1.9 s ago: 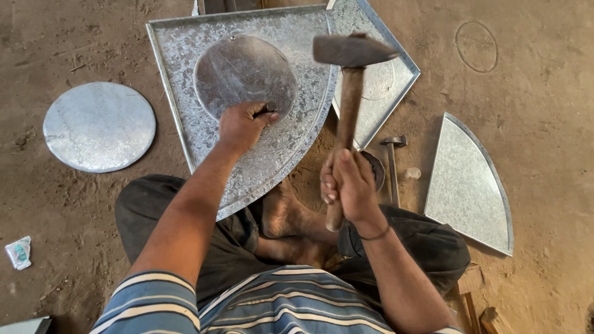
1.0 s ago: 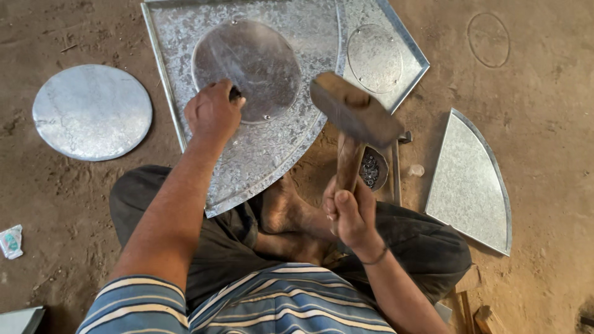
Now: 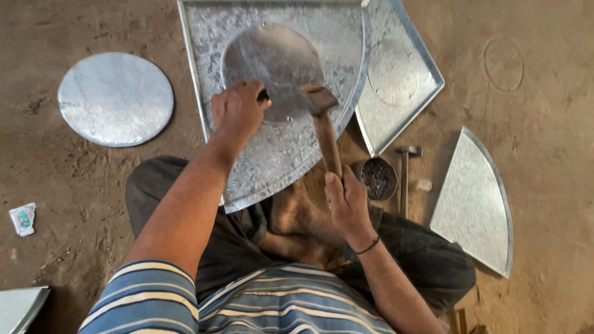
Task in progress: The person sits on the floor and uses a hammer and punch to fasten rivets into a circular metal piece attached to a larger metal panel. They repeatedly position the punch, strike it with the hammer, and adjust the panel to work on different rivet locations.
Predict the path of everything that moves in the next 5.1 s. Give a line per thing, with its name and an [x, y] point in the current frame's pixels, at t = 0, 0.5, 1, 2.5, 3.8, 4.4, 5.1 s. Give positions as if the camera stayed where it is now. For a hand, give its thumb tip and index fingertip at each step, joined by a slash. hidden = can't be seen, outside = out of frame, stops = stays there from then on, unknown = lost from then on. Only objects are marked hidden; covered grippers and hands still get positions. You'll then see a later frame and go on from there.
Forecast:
large wooden-handled hammer: [327, 144] [309, 142] [332, 130] [352, 148] [369, 162] [336, 138] [335, 212]
small steel punch: [263, 95] [256, 78] [266, 86] [305, 109] [285, 85] [283, 82] [290, 93]
left hand: [269, 101]/[260, 94] [267, 86]/[257, 76] [272, 95]/[262, 87] [307, 115]/[306, 107] [294, 87]/[280, 82] [289, 84]/[277, 80] [307, 119]/[290, 90]
right hand: [327, 173]/[328, 182] [322, 154]/[319, 171] [327, 156]/[326, 164] [349, 169]/[348, 186] [369, 196]/[360, 196] [333, 149]/[330, 167] [333, 218]/[343, 218]

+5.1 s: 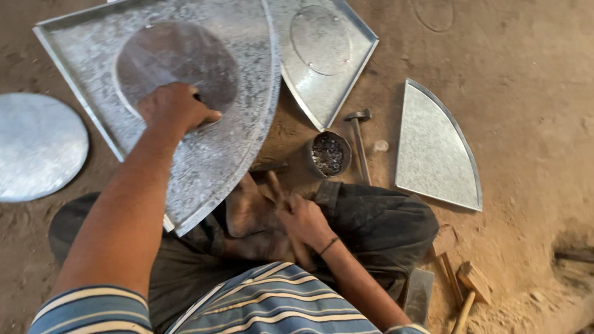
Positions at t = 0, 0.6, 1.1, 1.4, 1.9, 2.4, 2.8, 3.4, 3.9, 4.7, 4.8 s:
large wooden-handled hammer: [283, 204] [286, 219] stops
small steel punch: [196, 96] [195, 100] [196, 104] [197, 109] [166, 169] [244, 212] [234, 214] [182, 200] [191, 225] [187, 216] [162, 214]
large quarter-circle metal panel with riveted disc: [176, 85] [176, 85] [176, 85] [176, 85] [182, 91] [210, 113] [215, 114] [207, 118] [191, 133] [174, 131] [173, 131]
left hand: [222, 119]/[196, 92] [222, 116]/[194, 103] [221, 114]/[192, 113] [219, 116]/[193, 117] [182, 168]/[169, 165] [258, 219]/[247, 209] [247, 220]/[238, 207] [192, 206]/[181, 187] [203, 231]/[188, 218] [198, 225]/[182, 211] [177, 220]/[160, 207]
right hand: [280, 211]/[291, 207] [336, 149]/[334, 148] [331, 149]/[332, 149] [325, 152]/[323, 149] [338, 143]/[335, 144] [357, 197]/[354, 198] [352, 207]/[359, 197] [345, 186]/[346, 183] [339, 159]/[337, 158] [339, 144]/[336, 145] [345, 143]/[343, 141]

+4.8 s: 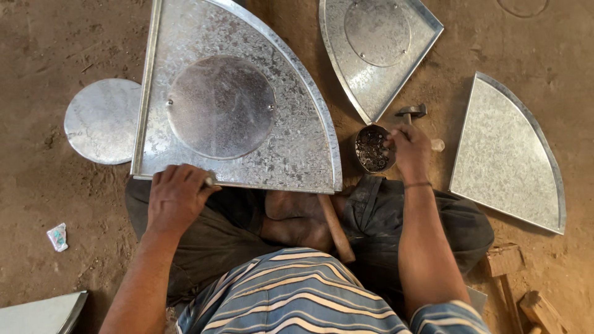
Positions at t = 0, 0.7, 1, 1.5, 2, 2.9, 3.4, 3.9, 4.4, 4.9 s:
large wooden-handled hammer: [333, 221] [333, 221] [333, 221] hidden hidden [347, 211] [306, 163] [305, 164] [351, 151] [311, 167]
small steel punch: [209, 181] [239, 149] [236, 131] [251, 170] [256, 170] hidden hidden [258, 170] [259, 120] [254, 132]
large quarter-circle metal panel with riveted disc: [225, 108] [227, 78] [223, 66] [238, 93] stops
left hand: [220, 188]/[207, 174] [238, 157]/[226, 151] [238, 135]/[222, 127] [247, 174]/[239, 168] [253, 175]/[245, 168] [244, 167]/[247, 141] [246, 164]/[246, 141] [251, 176]/[248, 144] [267, 133]/[261, 124] [268, 138]/[261, 123]
right hand: [393, 131]/[390, 129] [273, 158]/[277, 154] [259, 136]/[261, 131] [293, 153]/[288, 151] [294, 154]/[289, 150] [333, 203]/[335, 211] [301, 185]/[303, 195] [298, 182]/[302, 192] [348, 194]/[338, 199] [312, 191]/[314, 194]

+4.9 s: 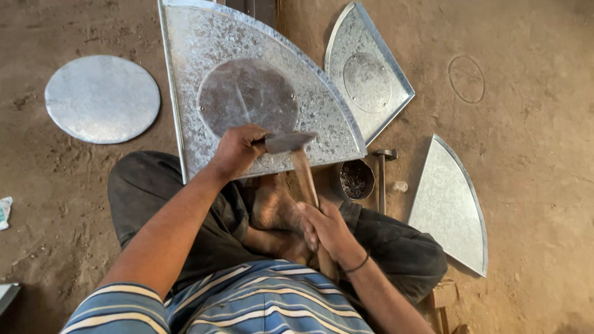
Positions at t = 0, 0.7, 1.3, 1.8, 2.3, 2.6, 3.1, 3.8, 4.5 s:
large wooden-handled hammer: [305, 184] [298, 200] [332, 193] [316, 186] [376, 157] [384, 133] [309, 164] [398, 147] [296, 168]
small steel punch: [262, 142] [268, 145] [268, 138] [263, 131] [277, 127] [273, 129] [268, 128] [263, 134] [261, 134]
left hand: [273, 149]/[270, 135] [273, 148]/[272, 133] [274, 147]/[271, 134] [271, 140]/[270, 128] [282, 137]/[280, 127] [277, 135]/[276, 127] [273, 140]/[275, 132] [265, 145]/[267, 130] [265, 144]/[265, 131]
right hand: [310, 205]/[310, 208] [294, 222]/[299, 229] [333, 227]/[327, 235] [309, 213]/[312, 226] [369, 193]/[356, 198] [383, 174]/[362, 173] [313, 184]/[315, 197] [365, 220]/[353, 206] [289, 203]/[302, 204]

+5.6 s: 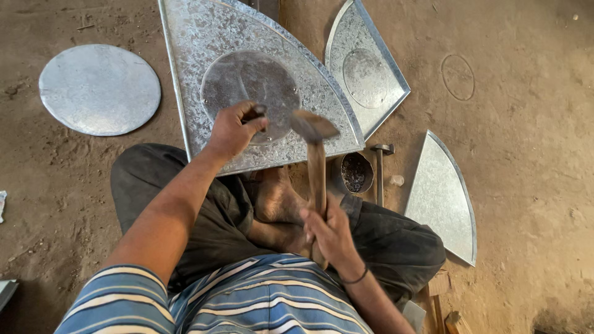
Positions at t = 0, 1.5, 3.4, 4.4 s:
large wooden-handled hammer: [316, 172] [483, 149] [305, 180] [350, 136]
small steel punch: [258, 110] [250, 114] hidden [250, 162]
large quarter-circle metal panel with riveted disc: [251, 96] [258, 56] [268, 98] [258, 98]
left hand: [267, 122]/[263, 113] [251, 122]/[243, 114] [247, 173]/[247, 168] [251, 169]/[243, 161]
right hand: [304, 209]/[310, 211] [570, 215]/[539, 224] [298, 206]/[299, 215] [340, 173]/[334, 185]

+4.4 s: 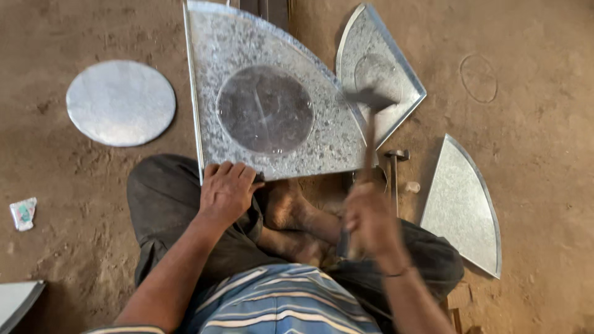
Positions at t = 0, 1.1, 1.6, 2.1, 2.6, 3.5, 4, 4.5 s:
large wooden-handled hammer: [368, 148] [381, 154] [364, 154] [369, 117] [349, 165] [369, 178] [313, 168] [300, 185]
left hand: [260, 184]/[251, 176] [255, 182]/[247, 176] [255, 184]/[247, 175] [253, 188]/[248, 179] [253, 188]/[247, 178] [252, 188]/[246, 177] [251, 187]/[246, 177] [245, 185]/[245, 175]
right hand: [357, 190]/[351, 203] [366, 201]/[352, 212] [363, 195]/[342, 209] [369, 184]/[362, 208] [345, 220]/[341, 222] [344, 207]/[329, 220] [326, 194]/[332, 212] [312, 214]/[322, 226]

